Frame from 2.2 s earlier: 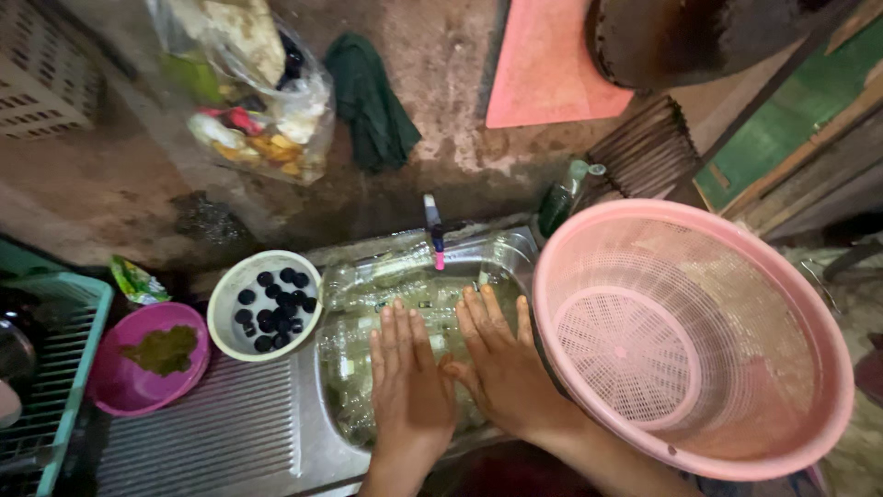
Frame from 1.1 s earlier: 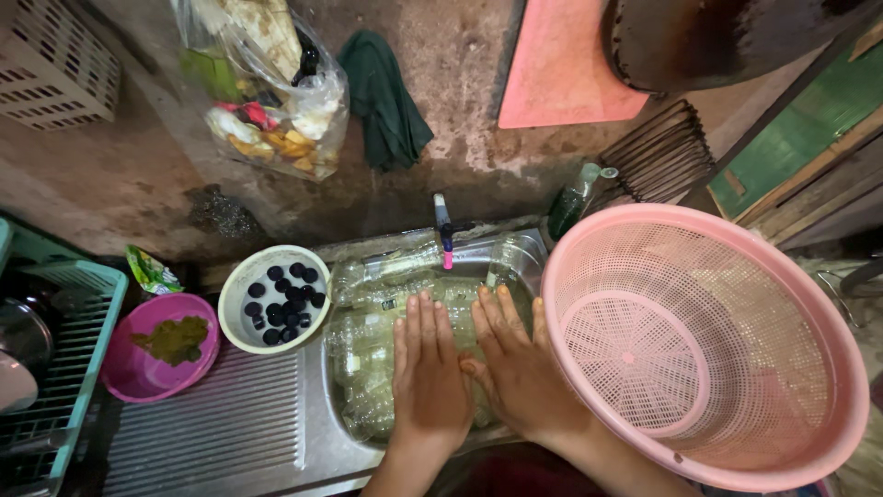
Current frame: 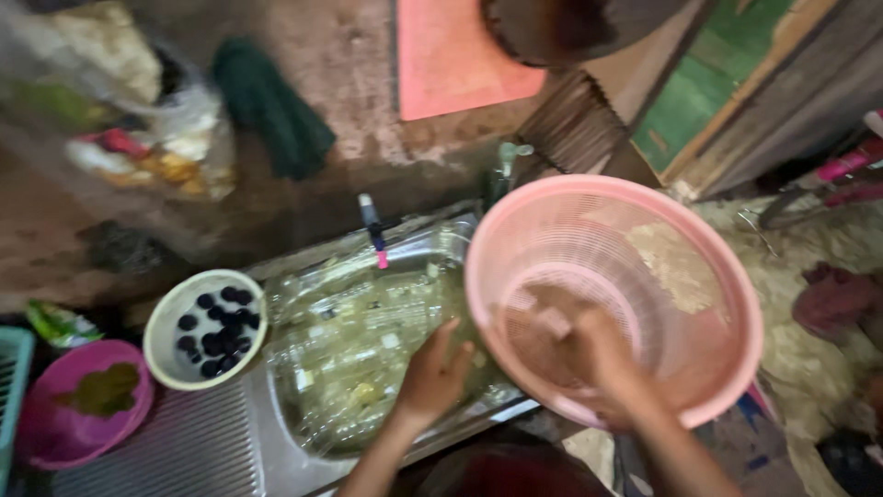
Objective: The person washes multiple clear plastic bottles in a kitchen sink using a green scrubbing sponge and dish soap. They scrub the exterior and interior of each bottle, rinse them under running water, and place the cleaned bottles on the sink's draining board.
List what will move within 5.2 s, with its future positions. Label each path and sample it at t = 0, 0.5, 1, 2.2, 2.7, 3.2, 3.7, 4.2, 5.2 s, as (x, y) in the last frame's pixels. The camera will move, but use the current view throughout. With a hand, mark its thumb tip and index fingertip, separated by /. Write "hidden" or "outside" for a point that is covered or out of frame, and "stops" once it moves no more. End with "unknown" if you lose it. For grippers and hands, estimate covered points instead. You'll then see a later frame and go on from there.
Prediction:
large pink colander basket: (613, 301) (558, 294) (584, 277) (602, 251) (592, 243) (599, 235) stops
cream bowl of black bottle caps: (206, 329) (206, 329) (206, 329) (206, 329) (206, 329) (206, 329) (206, 329) (206, 329) (204, 447)
left hand: (464, 347)/(455, 322) (460, 345)/(455, 334) (488, 320)/(487, 313) (510, 294)/(513, 291) (488, 306)/(499, 310) (485, 366)/(489, 363) (383, 419)/(382, 411) (248, 398)/(247, 403) outside
right hand: (540, 320)/(532, 289) (674, 316)/(668, 305) (665, 328)/(648, 326) (653, 288)/(645, 285) (652, 279)/(640, 277) (606, 354)/(601, 347) (479, 364)/(471, 365) (375, 364)/(364, 368) (265, 387)/(263, 384)

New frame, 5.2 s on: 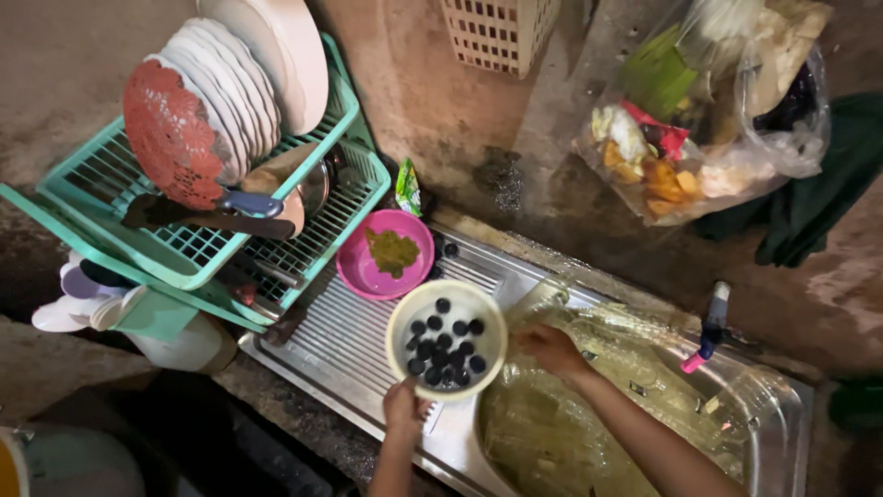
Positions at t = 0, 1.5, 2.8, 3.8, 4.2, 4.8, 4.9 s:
cream bowl of black bottle caps: (446, 340) (426, 353) stops
magenta plastic bowl: (385, 254) (385, 254) (423, 253) (687, 402) (697, 391) (698, 381) (697, 381)
green scrubbing pad: (392, 251) (392, 251) (430, 248) (686, 401) (697, 389) (697, 382) (696, 382)
left hand: (416, 382)/(419, 383) (453, 285)/(451, 276) (406, 290)/(393, 291) (641, 401)/(636, 395) (650, 402)/(637, 389) (651, 397)/(640, 381) (650, 397)/(639, 382)
right hand: (519, 342)/(514, 336) (448, 266)/(444, 263) (490, 364)/(490, 338) (717, 350)/(741, 321) (722, 351)/(719, 341) (712, 353)/(721, 338) (711, 353)/(721, 339)

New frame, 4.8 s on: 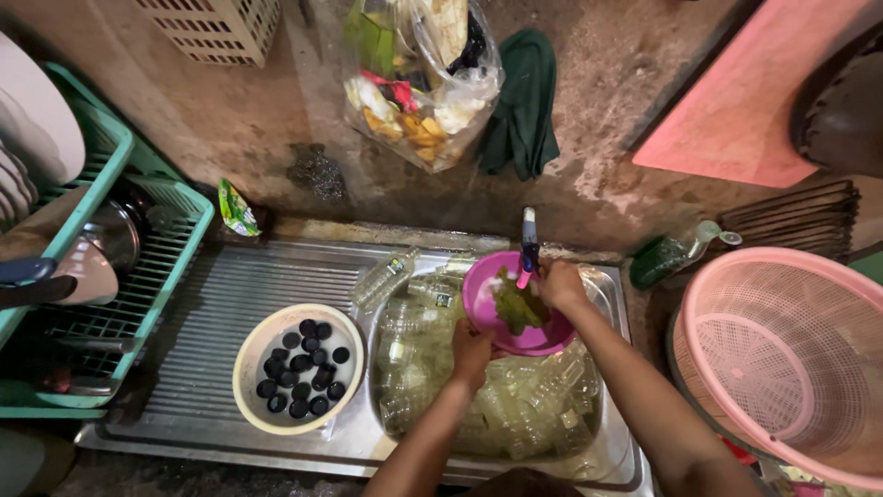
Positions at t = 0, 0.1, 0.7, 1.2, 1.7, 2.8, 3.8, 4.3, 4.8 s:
cream bowl of black bottle caps: (299, 369) (299, 369) (299, 369) (299, 369) (299, 369) (299, 369) (299, 369) (298, 363) (256, 379)
magenta plastic bowl: (519, 304) (519, 304) (519, 306) (492, 342) (463, 334) (310, 340) (355, 346) (400, 345) (358, 335)
green scrubbing pad: (520, 305) (520, 305) (520, 309) (494, 344) (447, 335) (442, 332) (350, 352) (395, 348) (355, 337)
left hand: (494, 331)/(484, 321) (494, 331)/(484, 323) (492, 330)/(484, 323) (458, 360)/(454, 352) (422, 369)/(418, 364) (298, 391)/(274, 369) (334, 398)/(327, 398) (311, 397)/(319, 395) (268, 420)/(266, 417)
right hand: (532, 278)/(536, 263) (531, 278)/(537, 264) (534, 274)/(537, 265) (493, 319)/(489, 317) (433, 341)/(441, 317) (433, 309)/(432, 314) (401, 324)/(425, 287) (439, 341)/(444, 325) (399, 347)/(410, 333)

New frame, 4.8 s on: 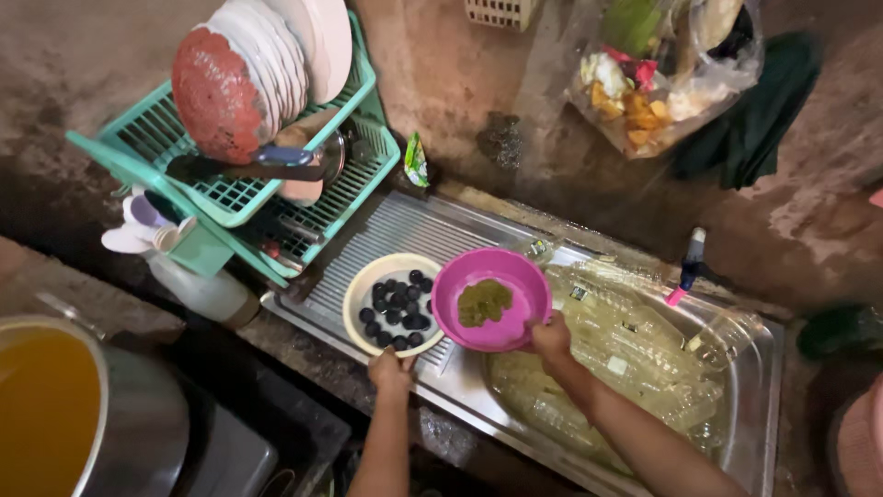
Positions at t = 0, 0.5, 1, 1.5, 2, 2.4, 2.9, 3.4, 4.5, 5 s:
cream bowl of black bottle caps: (395, 305) (363, 305) (375, 294) stops
magenta plastic bowl: (491, 300) (470, 307) (479, 282) stops
green scrubbing pad: (484, 302) (465, 310) (472, 283) stops
green dish soap bottle: (836, 331) (836, 331) (836, 331) (876, 330) (825, 306) (570, 343) (544, 271) (537, 257) (423, 193) (435, 218)
left hand: (393, 343)/(391, 340) (361, 341)/(363, 338) (463, 319)/(438, 319) (537, 319)/(535, 299) (646, 349)/(635, 312) (591, 327)/(536, 296) (533, 244)/(552, 251) (527, 234)/(546, 240) (444, 207)/(405, 186) (449, 251)/(425, 240)
right hand: (529, 322)/(540, 315) (500, 332)/(506, 318) (710, 287)/(748, 284) outside (853, 283)/outside (578, 280)/(587, 241) (559, 304)/(570, 258) (551, 287)/(559, 248) (555, 346)/(555, 325) (541, 331)/(541, 310)

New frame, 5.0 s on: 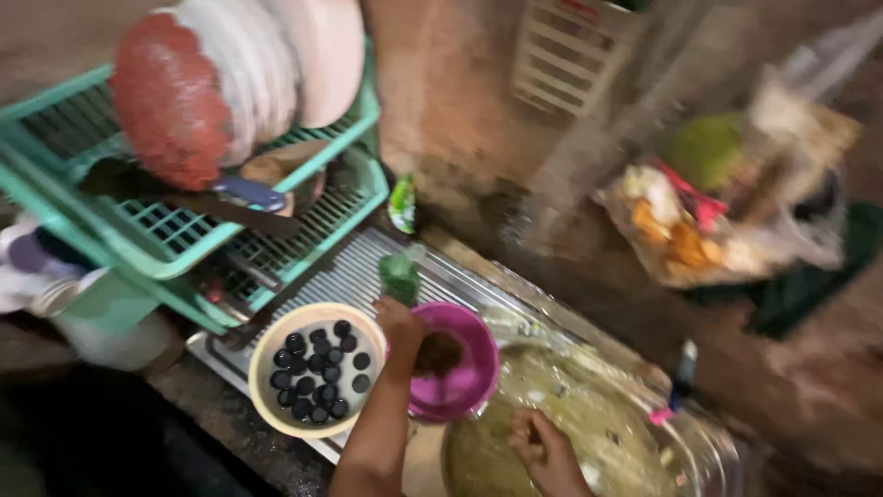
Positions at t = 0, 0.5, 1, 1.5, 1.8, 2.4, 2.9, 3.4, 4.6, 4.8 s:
magenta plastic bowl: (448, 360) (466, 373) outside outside outside outside stops
green scrubbing pad: (437, 353) (449, 362) outside outside outside outside outside outside outside outside
left hand: (420, 313)/(395, 297) (417, 355)/(411, 340) outside outside outside outside outside outside outside outside
right hand: (512, 439)/(515, 412) (616, 467)/(619, 453) outside outside outside outside outside outside outside outside

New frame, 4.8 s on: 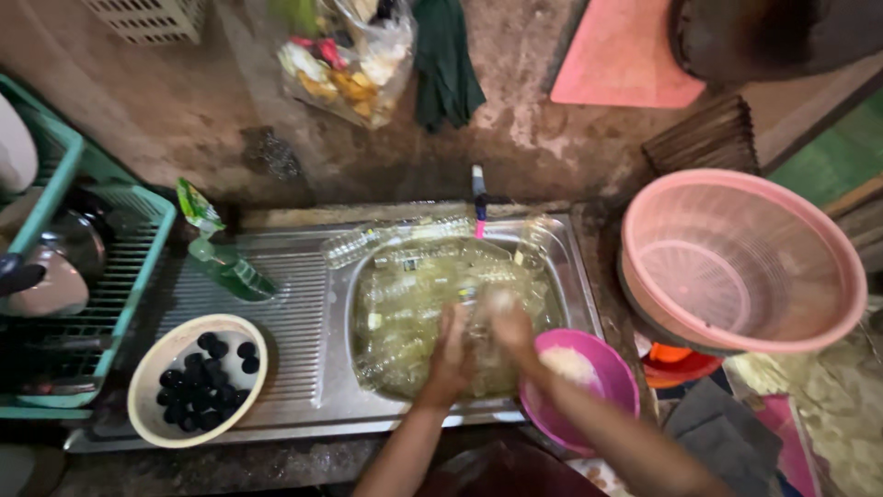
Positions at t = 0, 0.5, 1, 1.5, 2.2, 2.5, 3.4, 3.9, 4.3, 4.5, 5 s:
green scrubbing pad: (494, 304) (454, 312) (491, 214) (492, 219) (468, 277) (457, 245) (481, 243) (488, 289) (496, 304) stops
clear plastic bottle: (469, 331) (443, 299) (467, 279) (470, 289) (448, 299) (454, 302) (457, 287) (327, 323) (288, 348) (278, 369) (278, 369)
left hand: (471, 342)/(460, 307) (444, 292)/(435, 270) (471, 286)/(456, 264) (483, 293)/(457, 267) (439, 274)/(464, 287) (442, 277)/(465, 287) (471, 337)/(436, 267) (357, 340)/(305, 320) (312, 359)/(271, 339) (357, 342)/(331, 324) (414, 380)/(394, 350)
right hand: (472, 310)/(473, 293) (448, 301)/(458, 277) (479, 220)/(485, 201) (477, 222)/(479, 210) (458, 280)/(458, 263) (450, 240)/(457, 232) (461, 237)/(466, 226) (483, 258)/(472, 267) (499, 271)/(489, 277) (495, 273)/(476, 281) (495, 271)/(475, 280)

